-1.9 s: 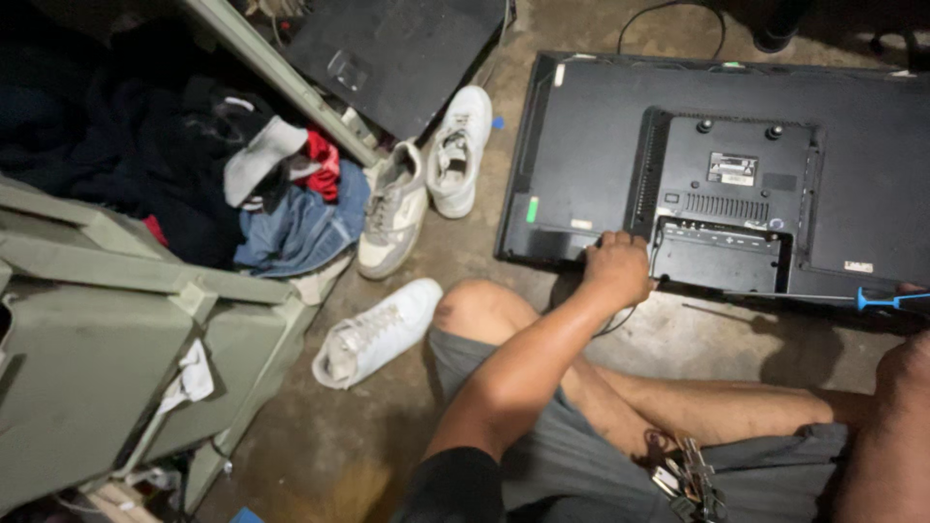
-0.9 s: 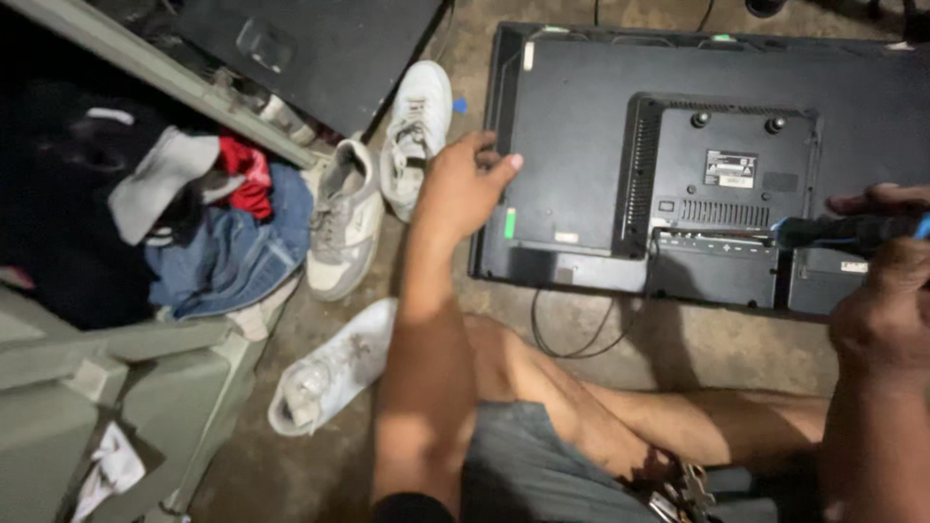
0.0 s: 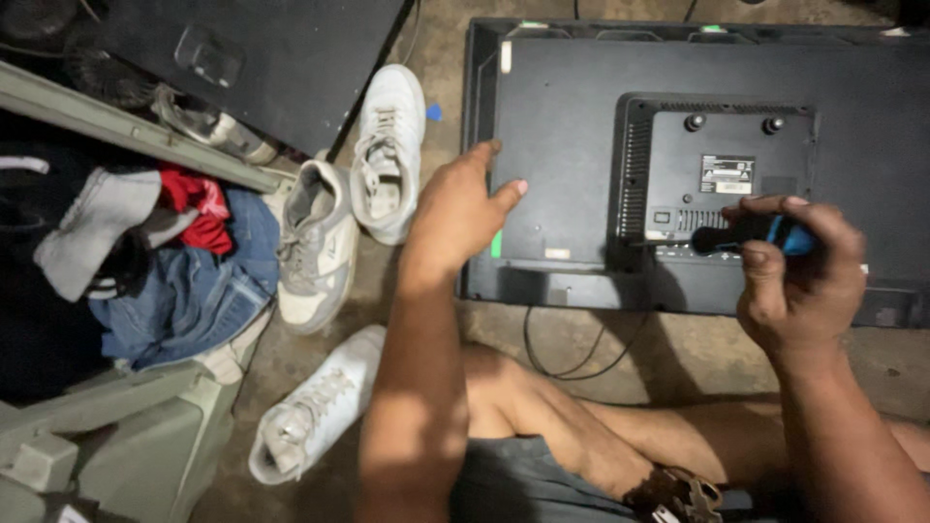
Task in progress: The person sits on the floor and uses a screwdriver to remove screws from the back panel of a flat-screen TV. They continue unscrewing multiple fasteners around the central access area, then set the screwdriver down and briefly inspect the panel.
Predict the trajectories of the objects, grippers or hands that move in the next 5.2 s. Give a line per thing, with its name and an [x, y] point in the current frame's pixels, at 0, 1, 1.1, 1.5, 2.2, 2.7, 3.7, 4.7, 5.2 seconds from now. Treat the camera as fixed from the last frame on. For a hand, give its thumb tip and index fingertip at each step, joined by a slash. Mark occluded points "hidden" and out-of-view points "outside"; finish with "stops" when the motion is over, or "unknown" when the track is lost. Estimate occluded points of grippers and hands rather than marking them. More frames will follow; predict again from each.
blue and black screwdriver: [719, 238] [742, 235] [733, 237] [718, 230] [711, 229] [702, 230] [668, 217] [682, 210] [680, 209]
left hand: [521, 186]/[492, 142] [534, 191]/[507, 144] [539, 191]/[514, 144] [564, 204]/[544, 155] [577, 211]/[559, 163] [620, 231]/[621, 181] [661, 224]/[654, 213] [652, 237]/[641, 222] [650, 232]/[645, 216]
right hand: [742, 243]/[785, 214] [746, 225]/[795, 205] [718, 232]/[766, 207] [690, 241]/[748, 195] [674, 238]/[732, 184] [676, 263]/[682, 210] [702, 210]/[727, 162] [697, 234]/[735, 178] [701, 253]/[734, 182]

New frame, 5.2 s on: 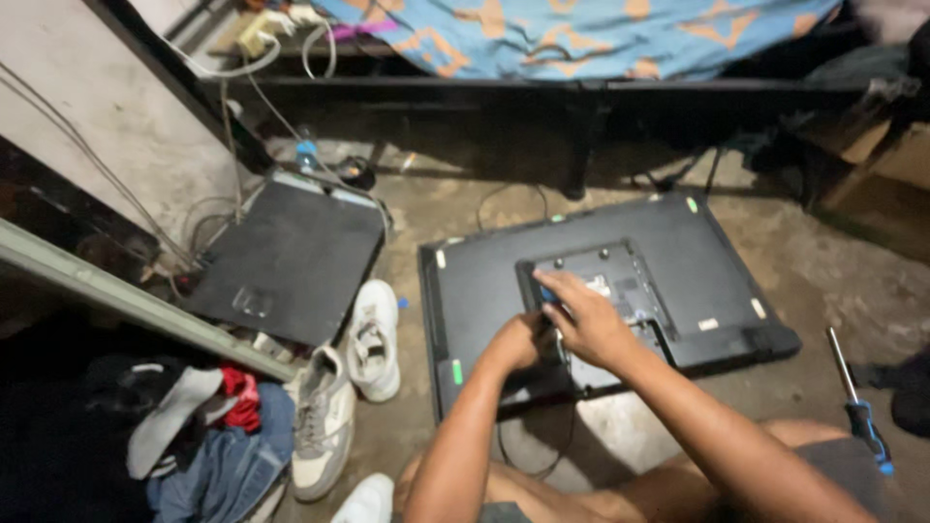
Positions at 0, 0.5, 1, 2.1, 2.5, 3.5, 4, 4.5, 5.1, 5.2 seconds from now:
blue and black screwdriver: [549, 307] [553, 307] [557, 311] [559, 304] [568, 308] [663, 273] [636, 295] [597, 300] [605, 296] [610, 292]
left hand: [556, 335]/[552, 327] [553, 336]/[544, 333] [563, 339]/[548, 336] [550, 345]/[548, 322] [537, 353]/[540, 331] [544, 323]/[544, 318] [526, 322]/[533, 317] stops
right hand: [544, 313]/[538, 275] [544, 315]/[547, 272] [541, 320]/[547, 275] [558, 309]/[558, 268] [575, 309]/[567, 266] [696, 265]/[714, 222] [653, 287]/[659, 253] [606, 296]/[608, 262] [612, 284]/[626, 263] [615, 277]/[636, 257]

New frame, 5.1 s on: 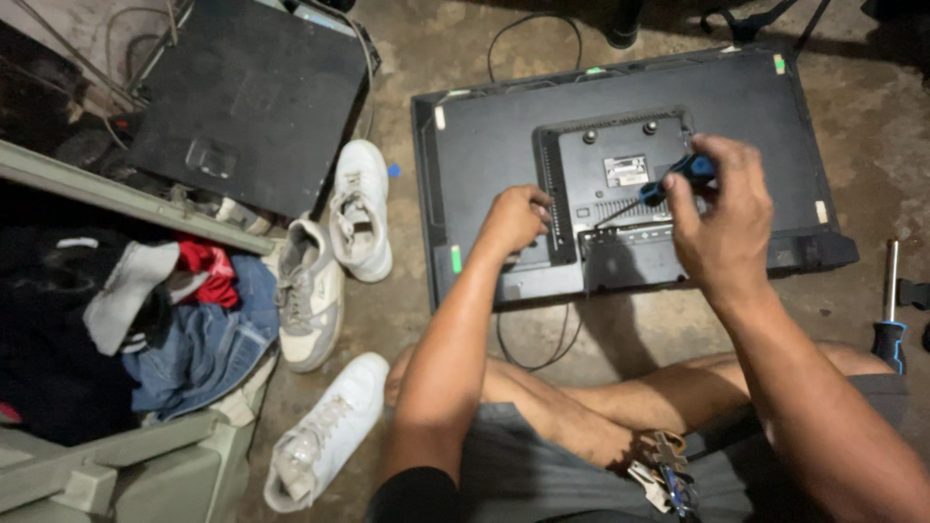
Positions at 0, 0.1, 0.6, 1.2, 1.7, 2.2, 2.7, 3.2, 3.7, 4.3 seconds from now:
blue and black screwdriver: [655, 192] [662, 186] [633, 190] [634, 187] [628, 190] [628, 190] [617, 203] stops
left hand: [540, 210]/[550, 200] [541, 211]/[551, 200] [547, 222]/[555, 210] [605, 217]/[604, 215] [602, 219]/[600, 216] [602, 220]/[601, 221] [601, 225]/[602, 215] [623, 220]/[614, 218] [628, 221]/[614, 215] [622, 215]/[604, 217]
right hand: [669, 175]/[697, 147] [674, 165]/[713, 140] [628, 193]/[651, 157] [628, 160]/[685, 146] [622, 170]/[674, 156] [622, 169]/[672, 154] [620, 206]/[643, 178] [640, 200]/[670, 167] [635, 211]/[637, 187] [634, 204]/[651, 175]

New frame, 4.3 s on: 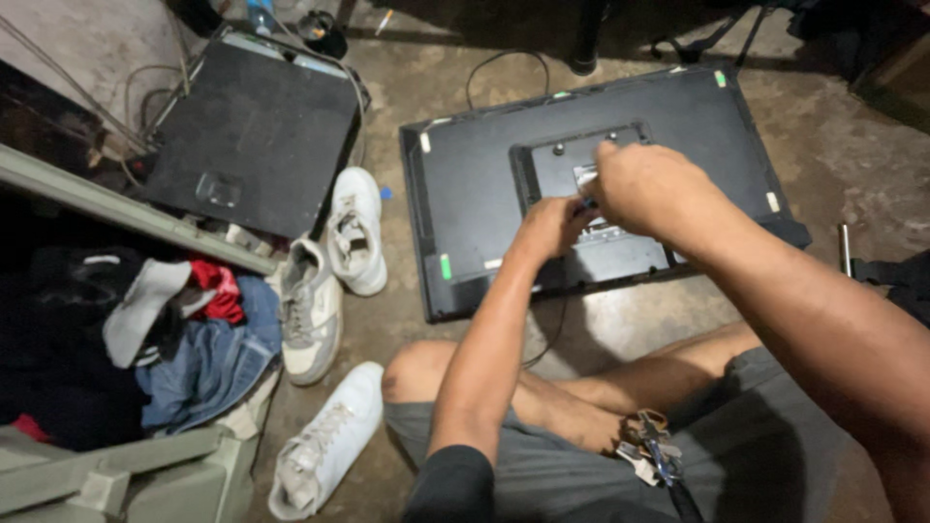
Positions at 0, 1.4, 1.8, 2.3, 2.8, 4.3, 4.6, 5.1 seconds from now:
blue and black screwdriver: [590, 202] [600, 201] [614, 195] [614, 206] [586, 215] [584, 204] [582, 206] [566, 208]
left hand: [597, 212]/[582, 216] [575, 227]/[573, 219] [572, 223]/[569, 220] [545, 202]/[546, 202] [530, 192]/[531, 194] [580, 231]/[572, 225] stops
right hand: [600, 193]/[612, 168] [610, 209]/[610, 183] [639, 202]/[621, 175] [636, 213]/[621, 182] [610, 221]/[595, 199] [566, 180]/[618, 170] [569, 182]/[613, 177] [560, 203]/[579, 151]

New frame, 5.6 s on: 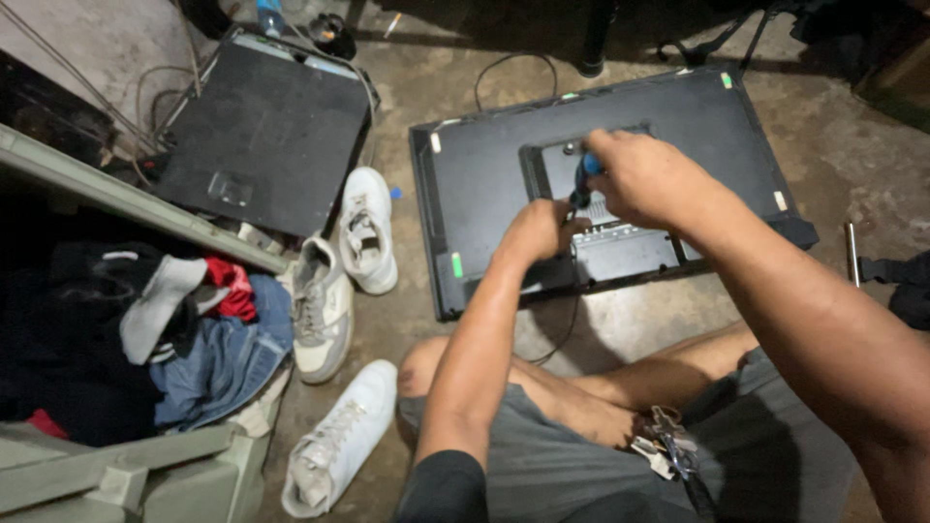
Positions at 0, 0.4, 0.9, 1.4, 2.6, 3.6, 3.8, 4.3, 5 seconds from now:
blue and black screwdriver: [581, 189] [577, 186] [592, 183] [709, 158] [731, 170] [702, 166] [698, 167] [713, 154] [734, 151]
left hand: [590, 220]/[571, 222] [588, 222]/[579, 216] [564, 237]/[564, 234] [556, 210]/[552, 212] [538, 186]/[538, 201] [492, 198]/[498, 193] [518, 200]/[527, 197] [543, 208]/[552, 210] [622, 200]/[629, 190]
right hand: [596, 182]/[595, 150] [592, 189]/[586, 137] [592, 198]/[581, 142] [729, 150]/[744, 110] [740, 157]/[770, 134] [699, 163]/[714, 127] [702, 165]/[709, 128] [715, 142]/[725, 108] [745, 140]/[760, 95]

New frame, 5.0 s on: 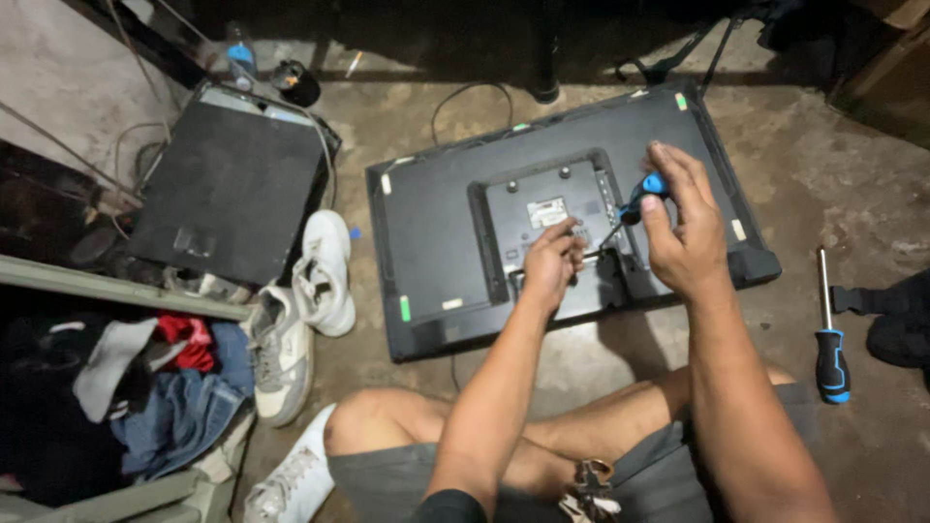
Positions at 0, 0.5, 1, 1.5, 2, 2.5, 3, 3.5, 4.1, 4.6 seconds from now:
blue and black screwdriver: [632, 211] [629, 210] [625, 208] [628, 207] [672, 227] [656, 225] [653, 219] [639, 200] [623, 185] [635, 189]
left hand: [570, 237]/[579, 225] [600, 250]/[598, 241] [603, 250]/[596, 242] [600, 248]/[596, 240] [603, 245]/[595, 242] [604, 248]/[596, 241] [604, 251]/[599, 246] [602, 252]/[597, 244] [591, 245]/[586, 238] [570, 221]/[581, 221]
right hand: [644, 198]/[650, 154] [641, 204]/[647, 160] [625, 200]/[641, 156] [627, 207]/[653, 152] [720, 213]/[716, 199] [698, 208]/[693, 192] [678, 187]/[676, 180] [662, 161]/[649, 169] [628, 165]/[632, 130] [648, 162]/[645, 133]

